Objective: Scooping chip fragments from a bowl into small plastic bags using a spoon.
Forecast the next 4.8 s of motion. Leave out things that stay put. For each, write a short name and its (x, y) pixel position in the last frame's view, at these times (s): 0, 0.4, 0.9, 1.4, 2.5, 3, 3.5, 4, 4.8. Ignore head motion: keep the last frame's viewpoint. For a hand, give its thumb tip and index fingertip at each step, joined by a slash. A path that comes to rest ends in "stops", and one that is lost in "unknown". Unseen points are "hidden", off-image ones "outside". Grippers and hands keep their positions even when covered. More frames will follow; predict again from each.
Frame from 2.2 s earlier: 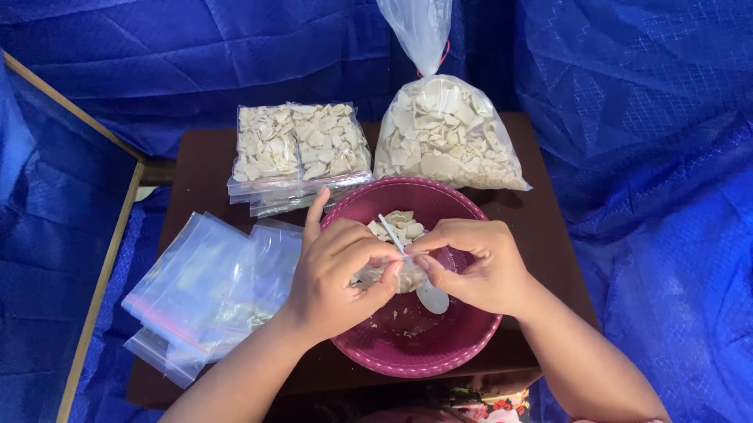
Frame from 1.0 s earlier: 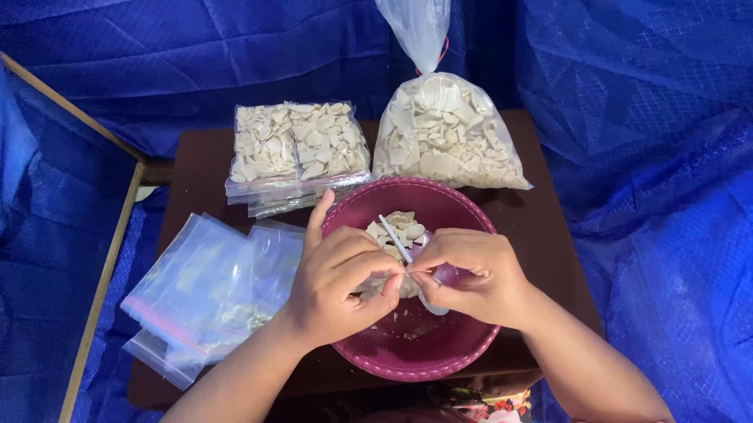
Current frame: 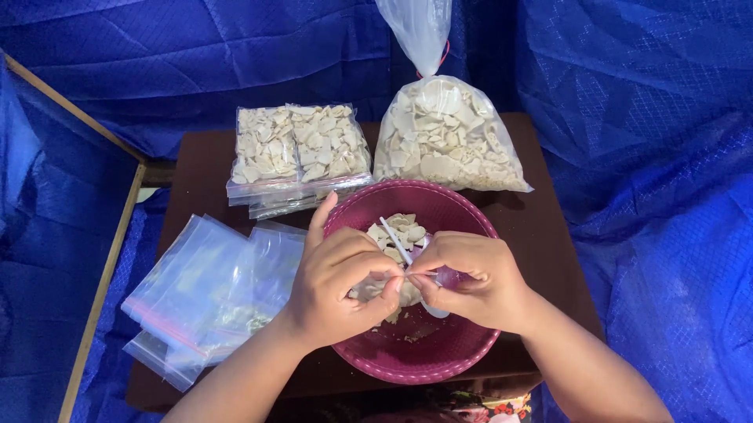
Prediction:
small zip bag filled with chips: (400, 289) (400, 285) (401, 289) (403, 282) (404, 283) (403, 287) (403, 273) (403, 273) (405, 292)
left hand: (400, 276)/(397, 280) (397, 270)/(392, 274) (399, 273)/(396, 276) (399, 268)/(396, 271) (398, 266)/(394, 266) (398, 272)/(397, 271) (390, 264)/(395, 262) (384, 263)/(387, 264) (399, 278)/(394, 283)
right hand: (410, 278)/(404, 281) (414, 273)/(408, 273) (411, 276)/(406, 279) (413, 270)/(412, 273) (422, 266)/(414, 269) (413, 269)/(408, 273) (421, 257)/(418, 259) (421, 259)/(422, 262) (408, 275)/(404, 274)

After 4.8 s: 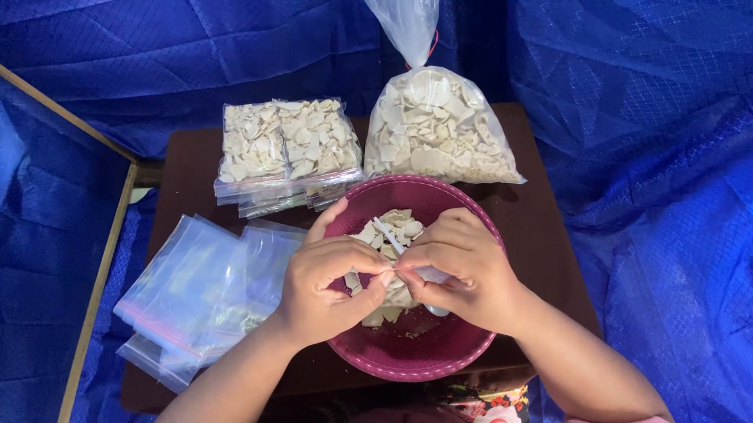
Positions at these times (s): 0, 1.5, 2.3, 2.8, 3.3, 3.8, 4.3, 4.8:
small zip bag filled with chips: (395, 288) (387, 256) (379, 209) (380, 231) (401, 241) (385, 219) (387, 214) (396, 233)
left hand: (390, 273)/(385, 279) (352, 239)/(351, 237) (377, 270)/(362, 219) (384, 247)/(368, 227) (374, 221)/(369, 205) (377, 215)/(351, 179) (370, 235)/(335, 158) (370, 233)/(348, 164)
right hand: (399, 271)/(394, 269) (436, 242)/(441, 251) (440, 179)/(438, 151) (392, 244)/(395, 157) (395, 232)/(393, 221) (401, 254)/(404, 174) (413, 223)/(427, 143) (409, 232)/(406, 169)

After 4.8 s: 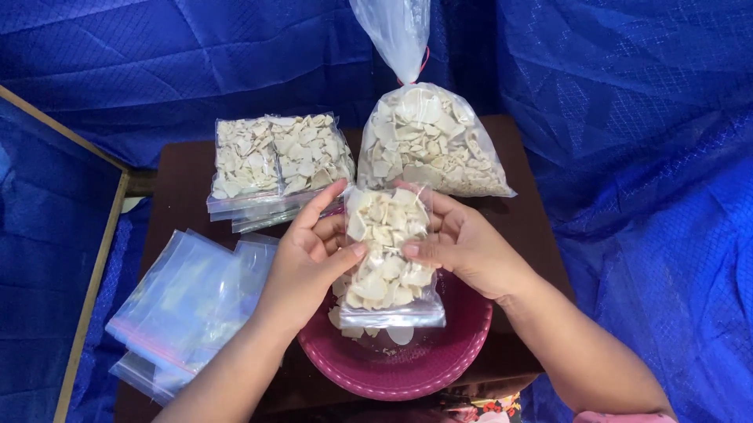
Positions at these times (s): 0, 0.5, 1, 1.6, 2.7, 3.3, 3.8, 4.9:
small zip bag filled with chips: (389, 253) (387, 254) (386, 248) (234, 145) (245, 156) stops
white plastic spoon: (399, 333) (399, 333) (399, 333) (399, 333) (399, 333) (399, 333) (387, 304) (361, 292)
small empty clear zip bag: hidden hidden hidden (250, 301) (250, 301) (250, 301) (261, 288) (287, 267)
left hand: (364, 255)/(342, 185) (377, 251)/(373, 219) (378, 269)/(351, 198) (210, 167)/(189, 109) (218, 143)/(198, 130) (229, 211)/(208, 163) (251, 350)/(264, 335) (305, 290)/(287, 241)
right hand: (403, 254)/(399, 188) (411, 227)/(403, 193) (396, 253)/(396, 180) (254, 150)/(255, 61) (265, 152)/(242, 88) (331, 175)/(299, 131) (396, 275)/(381, 287) (403, 278)/(393, 270)

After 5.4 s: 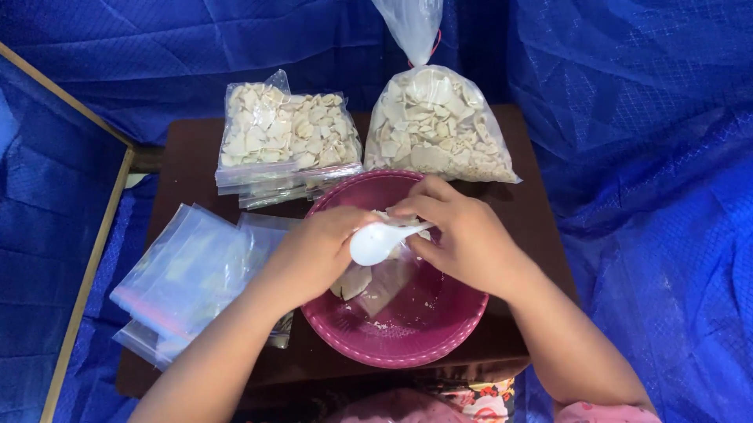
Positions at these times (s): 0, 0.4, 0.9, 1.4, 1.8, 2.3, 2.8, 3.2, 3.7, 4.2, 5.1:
white plastic spoon: (386, 239) (409, 236) (400, 240) (414, 231) (409, 240) (405, 249) (402, 244) (412, 237) (405, 242) (399, 239) (374, 200)
small empty clear zip bag: (379, 273) (373, 257) (371, 252) (379, 264) (378, 262) (379, 275) (375, 272) (377, 257) stops
left hand: (366, 239)/(381, 219) (374, 227)/(383, 219) (372, 218)/(383, 215) (377, 233)/(367, 222) (376, 223)/(394, 215) (386, 244)/(370, 240) (377, 230)/(381, 232) (373, 225)/(370, 221) (372, 226)/(377, 220) (384, 237)/(373, 224) (375, 213)/(367, 200)
right hand: (409, 241)/(395, 218) (396, 213)/(388, 220) (392, 229)/(382, 213) (399, 209)/(395, 222) (393, 216)/(392, 227) (392, 221)/(389, 231) (392, 219)/(392, 229) (398, 208)/(399, 223) (394, 213)/(398, 223) (392, 210)/(398, 217) (387, 212)/(378, 204)

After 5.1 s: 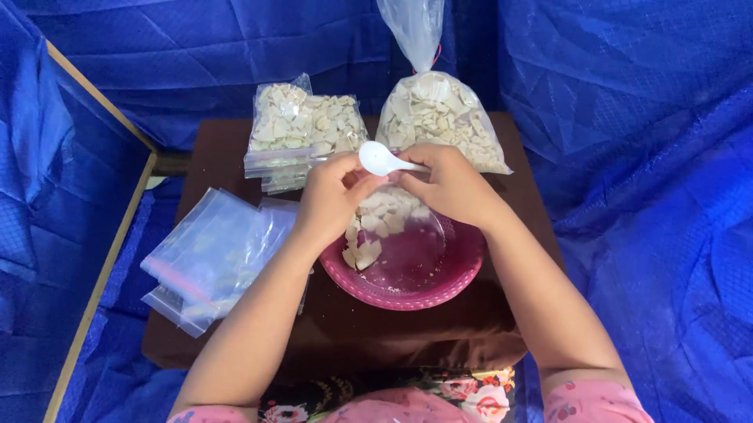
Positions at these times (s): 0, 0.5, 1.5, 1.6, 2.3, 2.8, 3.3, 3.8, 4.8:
white plastic spoon: (387, 161) (397, 170) (395, 190) (397, 193) (407, 183) (411, 184) (412, 194) (418, 180) (419, 170)
small empty clear zip bag: (392, 219) (387, 223) (374, 236) (379, 238) (388, 217) (388, 218) (387, 220) (387, 208) (404, 197)
left hand: (386, 179)/(378, 170) (379, 188)/(380, 173) (374, 205)/(376, 196) (372, 196)/(375, 191) (379, 178)/(392, 166) (386, 187)/(382, 188) (379, 181)/(369, 193) (372, 169)/(380, 186) (391, 208)/(378, 188)
right hand: (397, 176)/(389, 170) (399, 180)/(400, 176) (403, 186)/(400, 180) (404, 185)/(397, 180) (416, 186)/(402, 183) (413, 187)/(404, 184) (393, 183)/(388, 172) (416, 184)/(401, 171) (395, 195)/(383, 191)

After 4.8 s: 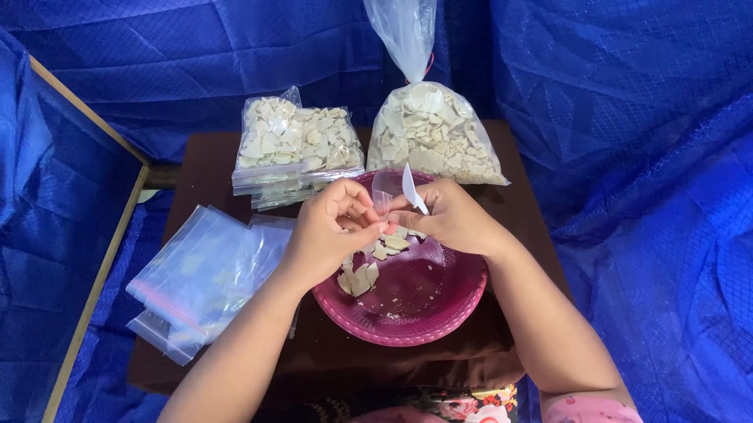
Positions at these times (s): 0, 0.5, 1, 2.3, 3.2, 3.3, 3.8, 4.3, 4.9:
white plastic spoon: (412, 192) (409, 193) (406, 195) (407, 232) (401, 221) (402, 220) (400, 225) (396, 233) (396, 233)
small empty clear zip bag: (398, 219) (394, 227) (390, 231) (403, 265) (394, 261) (394, 261) (393, 258) (394, 273) (390, 268)
left hand: (384, 231)/(370, 210) (387, 229)/(377, 213) (383, 228)/(379, 201) (401, 252)/(385, 243) (385, 240)/(385, 253) (386, 239)/(386, 253) (386, 236)/(382, 253) (398, 253)/(386, 253) (394, 242)/(387, 254)
right hand: (387, 217)/(375, 213) (392, 216)/(378, 213) (391, 218)/(378, 216) (417, 239)/(396, 240) (402, 234)/(398, 240) (398, 234)/(397, 241) (403, 236)/(397, 241) (405, 247)/(399, 255) (400, 246)/(400, 256)

